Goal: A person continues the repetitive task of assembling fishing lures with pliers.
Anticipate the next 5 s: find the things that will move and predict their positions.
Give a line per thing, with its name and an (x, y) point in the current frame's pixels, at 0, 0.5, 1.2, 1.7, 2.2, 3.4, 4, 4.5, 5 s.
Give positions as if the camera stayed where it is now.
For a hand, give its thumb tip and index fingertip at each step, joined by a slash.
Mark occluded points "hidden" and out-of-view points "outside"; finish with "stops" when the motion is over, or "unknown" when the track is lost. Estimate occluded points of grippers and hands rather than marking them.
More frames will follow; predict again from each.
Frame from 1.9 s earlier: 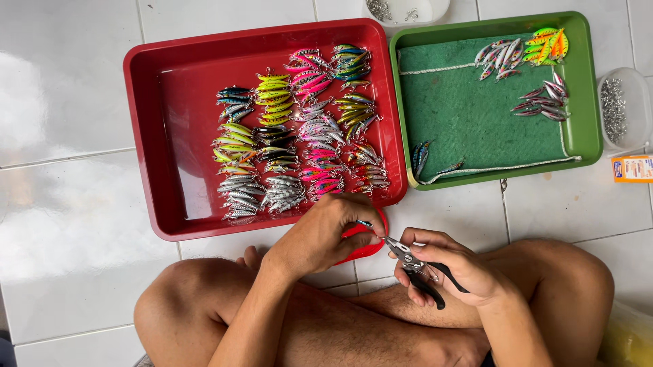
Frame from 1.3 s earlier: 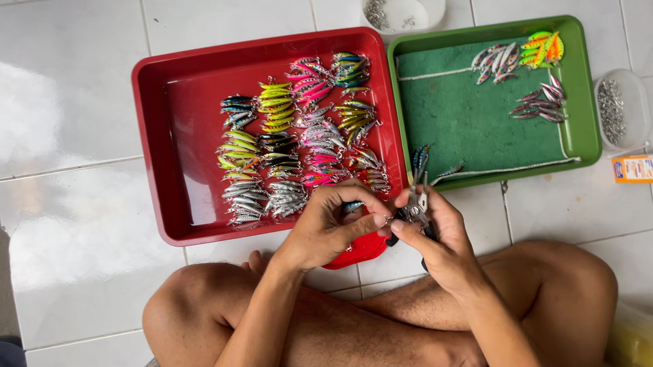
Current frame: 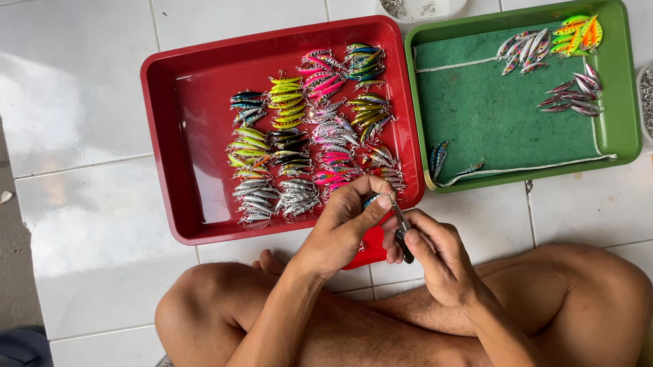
steel pliers with black handles: (404, 229) (403, 233) (409, 245) (400, 231) (416, 222) (401, 222) (395, 216) (403, 239) (396, 219)
small metal hook with ring: (392, 197) (396, 196) (398, 197) (395, 195) (415, 177) hidden hidden hidden hidden
left hand: (393, 197)/(389, 204) (396, 200)/(394, 211) (398, 199)/(397, 207) (395, 196)/(394, 207) (367, 205)/(378, 193) (372, 199)/(384, 191) (369, 208)/(377, 202) (378, 224)/(375, 208) (374, 211)/(377, 210)
right hand: (409, 232)/(389, 236) (412, 233)/(381, 238) (417, 232)/(394, 255) (409, 229)/(385, 243) (423, 206)/(400, 214) (404, 218)/(382, 231) (397, 223)/(390, 225) (403, 221)/(384, 238) (400, 227)/(395, 229)

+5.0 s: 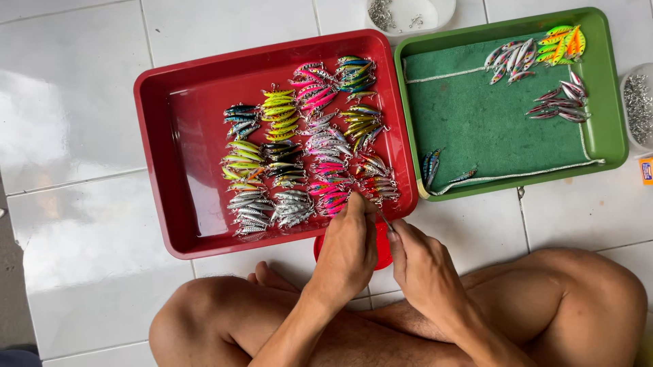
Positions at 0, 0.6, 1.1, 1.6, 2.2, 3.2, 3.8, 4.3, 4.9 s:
steel pliers with black handles: (391, 228) (402, 251) (387, 229) (401, 235) (383, 268) (397, 262) (408, 253) (402, 246) (403, 248)
second small metal hook with ring: hidden hidden hidden (355, 256) (355, 256) (357, 251) (374, 238) (371, 226) (372, 225)
left hand: (368, 221)/(371, 220) (372, 219)/(375, 218) (373, 224)/(372, 222) (334, 198)/(343, 185) (327, 192)/(335, 185) (351, 230)/(355, 205) (364, 236)/(367, 208) (361, 226)/(353, 193) (359, 231)/(361, 185)
right hand: (395, 236)/(390, 238) (399, 235)/(395, 262) (390, 237)/(385, 248) (399, 233)/(384, 250) (382, 277)/(384, 262) (379, 270)/(378, 258) (396, 261)/(391, 251) (393, 242)/(390, 227) (398, 244)/(394, 230)

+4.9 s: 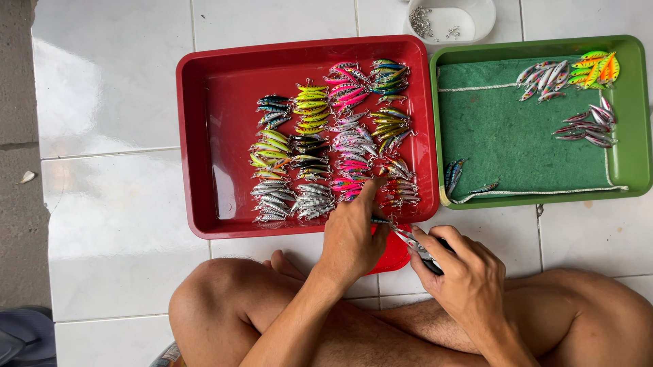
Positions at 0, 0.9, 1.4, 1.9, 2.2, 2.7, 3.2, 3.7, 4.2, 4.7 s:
steel pliers with black handles: (421, 250) (441, 255) (439, 262) (440, 228) (448, 231) (453, 239) (442, 241) (421, 260) (427, 267) (423, 257)
blue striped fishing lure: (380, 219) (373, 218) (388, 220) (382, 213) (389, 215) (393, 219) (393, 219) (386, 210) (390, 214) (386, 211)
second small metal hook with ring: (393, 224) (406, 237) (404, 248) (416, 223) (419, 221) (425, 236) (423, 230) (419, 221) (422, 221) (420, 216)
left hand: (379, 228)/(385, 184) (372, 223)/(381, 219) (406, 239)/(412, 197) (411, 219)/(386, 172) (411, 218)/(394, 174) (425, 238)/(418, 190) (422, 229)/(412, 191) (417, 224)/(402, 183) (418, 226)/(403, 188) (415, 220)/(391, 190)
right hand: (416, 245)/(414, 231) (423, 258)/(421, 244) (422, 275)/(418, 255) (411, 237)/(424, 227) (420, 230)/(431, 226) (422, 243)/(437, 239) (440, 248)/(425, 246) (431, 254)/(405, 265) (432, 250)/(418, 278) (430, 244)/(410, 263)

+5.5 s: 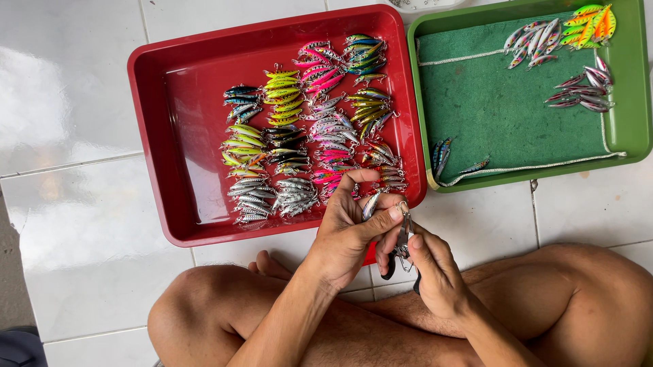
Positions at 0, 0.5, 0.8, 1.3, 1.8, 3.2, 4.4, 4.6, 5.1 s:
steel pliers with black handles: (403, 242) (405, 241) (419, 236) (412, 239) (401, 224) (400, 224) (396, 217) (402, 237) (417, 242)
blue striped fishing lure: (370, 205) (372, 206) (367, 195) (376, 189) (385, 193) (385, 191) (384, 196) (384, 191) (390, 195)
second small metal hook with ring: (404, 206) (404, 207) (416, 192) (397, 196) hidden hidden hidden hidden hidden
left hand: (398, 214)/(379, 180) (399, 213)/(380, 181) (383, 202)/(370, 180) (371, 199)/(376, 191) (385, 209)/(384, 200) (385, 208)/(384, 200) (384, 212)/(394, 193) (380, 207)/(389, 186) (386, 211)/(395, 191)
right hand: (414, 238)/(387, 256) (415, 238)/(392, 257) (424, 216)/(409, 239) (409, 219)/(401, 243) (401, 224)/(395, 244) (403, 223)/(391, 243) (398, 219)/(393, 239) (403, 215)/(392, 240) (413, 219)/(396, 253)

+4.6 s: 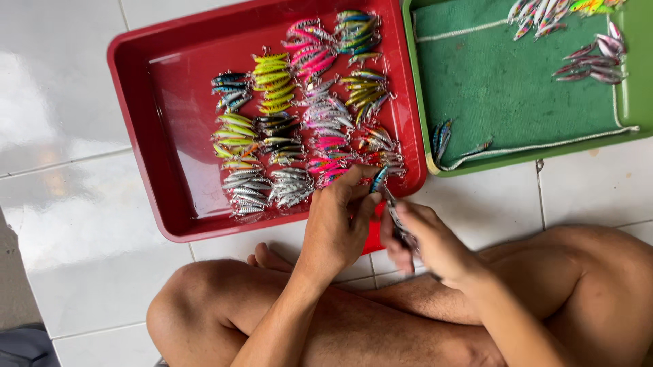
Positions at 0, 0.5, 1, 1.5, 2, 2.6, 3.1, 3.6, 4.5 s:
steel pliers with black handles: (399, 224) (414, 229) (400, 209) (399, 221) (398, 227) (392, 195) (401, 193) (438, 204) (453, 157)
left hand: (374, 194)/(383, 172) (381, 199)/(389, 178) (379, 203)/(388, 178) (374, 201)/(383, 180) (374, 197)/(381, 178) (315, 164)/(307, 145) (192, 82)/(210, 79) (228, 98)/(216, 63) (391, 192)/(394, 173)
right hand: (400, 202)/(389, 227) (409, 205)/(393, 241) (399, 219)/(396, 215) (399, 209)/(389, 234) (395, 207)/(384, 235) (393, 201)/(379, 209) (400, 199)/(385, 209) (424, 212)/(413, 192) (421, 181)/(430, 159)

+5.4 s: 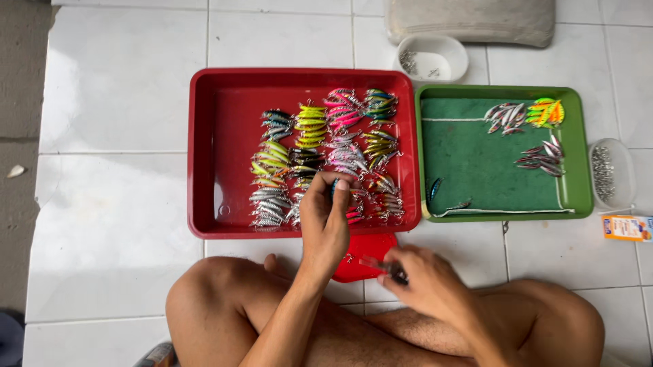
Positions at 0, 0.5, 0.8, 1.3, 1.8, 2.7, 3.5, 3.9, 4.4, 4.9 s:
steel pliers with black handles: (392, 269) (374, 274) (403, 268) (420, 270) (419, 276) (438, 244) (444, 263) (439, 274) (414, 255) (412, 261)
second blue striped fishing lure: (335, 188) (348, 199) (361, 224) (371, 238) (370, 231) (390, 229) (382, 238) (379, 238) (374, 225) (368, 228)
third small metal hook with ring: (348, 258) (359, 255) (365, 254) (389, 257) (389, 245) (408, 242) (420, 244) (417, 248) (408, 226) (404, 228)
left hand: (343, 181)/(354, 183) (360, 192)/(366, 195) (364, 229)/(362, 239) (394, 244)/(403, 252) (395, 237)/(389, 247) (412, 226)/(411, 239) (422, 247)/(420, 241) (420, 248)/(417, 244) (407, 224)/(410, 226) (405, 228)/(406, 228)
right hand: (380, 275)/(386, 265) (363, 276)/(372, 272) (386, 274)/(385, 267) (410, 275)/(395, 272) (408, 295)/(405, 275) (407, 250)/(423, 245) (435, 240)/(429, 251) (438, 250)/(425, 257) (421, 256)/(395, 267) (419, 254)/(396, 274)

